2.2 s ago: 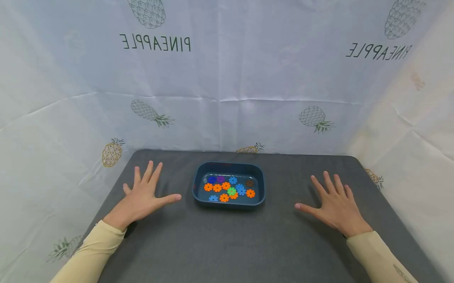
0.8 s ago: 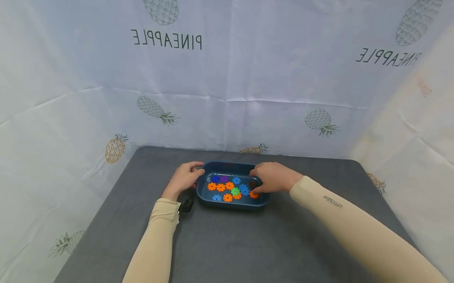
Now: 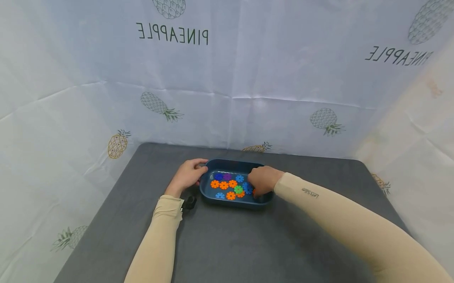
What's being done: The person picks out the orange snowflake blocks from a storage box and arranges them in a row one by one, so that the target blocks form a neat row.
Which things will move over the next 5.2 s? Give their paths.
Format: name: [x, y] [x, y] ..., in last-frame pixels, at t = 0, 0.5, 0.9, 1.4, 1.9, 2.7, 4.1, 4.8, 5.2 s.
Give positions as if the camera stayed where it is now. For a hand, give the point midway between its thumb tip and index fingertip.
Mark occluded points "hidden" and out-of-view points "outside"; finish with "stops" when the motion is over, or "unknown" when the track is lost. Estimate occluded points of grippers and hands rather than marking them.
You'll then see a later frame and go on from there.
orange snowflake block: [256, 194] hidden hidden hidden [256, 195] hidden hidden [242, 189] [243, 189]
right hand: [254, 195] [253, 197] [253, 196] [254, 195] [252, 197] [254, 190] [239, 190] stops

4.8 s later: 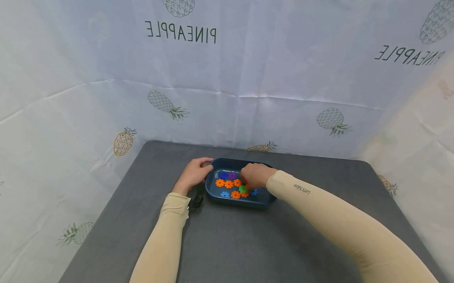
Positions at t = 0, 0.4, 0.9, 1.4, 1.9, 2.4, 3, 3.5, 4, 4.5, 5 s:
orange snowflake block: [248, 188] [248, 188] [254, 177] [273, 170] [292, 181] [291, 186] [287, 187] stops
right hand: [246, 191] [246, 191] [254, 182] [272, 173] [291, 184] [290, 189] [286, 190] [287, 189] [283, 177] [251, 171] [237, 182]

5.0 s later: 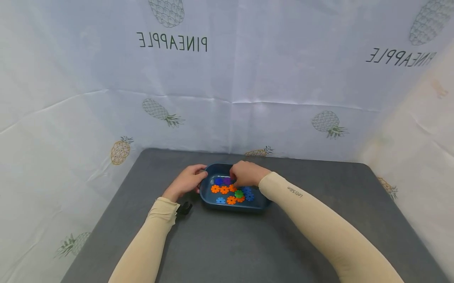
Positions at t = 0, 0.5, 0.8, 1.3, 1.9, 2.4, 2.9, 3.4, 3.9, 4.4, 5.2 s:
orange snowflake block: [233, 188] [233, 188] [233, 187] [232, 188] [234, 179] [251, 175] [280, 180] [292, 188] [294, 191] stops
right hand: [233, 187] [231, 191] [231, 192] [231, 193] [231, 183] [248, 178] [279, 182] [291, 191] [292, 195] [291, 195] [278, 179]

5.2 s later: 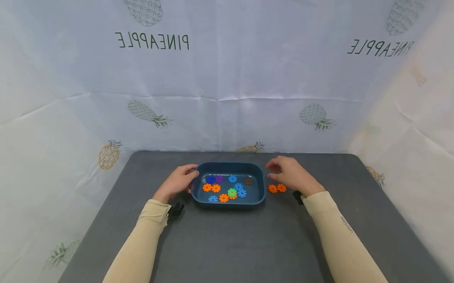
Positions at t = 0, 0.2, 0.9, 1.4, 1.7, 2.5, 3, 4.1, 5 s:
orange snowflake block: [233, 195] [233, 195] [233, 195] [232, 193] [232, 193] [225, 186] [230, 177] [276, 177] [292, 186]
right hand: [268, 175] [254, 172] [227, 198] [229, 197] [230, 196] [224, 190] [227, 183] [274, 179] [291, 188]

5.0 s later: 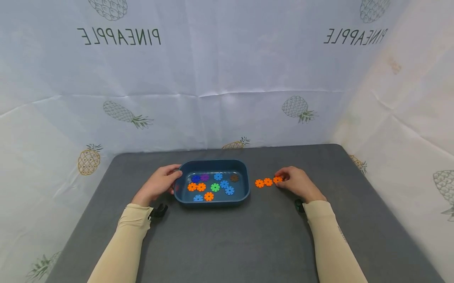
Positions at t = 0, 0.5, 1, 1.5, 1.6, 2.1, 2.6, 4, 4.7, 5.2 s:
orange snowflake block: [209, 197] [209, 197] [209, 197] [209, 197] [209, 197] [209, 197] [209, 197] [207, 194] [207, 187] [210, 181]
right hand: [277, 182] [279, 181] [280, 178] [256, 171] [247, 170] [213, 183] [201, 198] [203, 198] [204, 194] [206, 188]

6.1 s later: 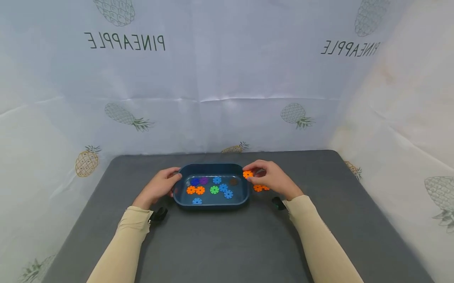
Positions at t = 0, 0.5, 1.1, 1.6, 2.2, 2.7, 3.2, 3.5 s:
orange snowflake block: [248, 175] [277, 177] [285, 179] [285, 181] stops
right hand: [246, 176] [275, 179] [283, 181] [283, 184] [283, 183] [284, 183] [278, 177] [261, 168]

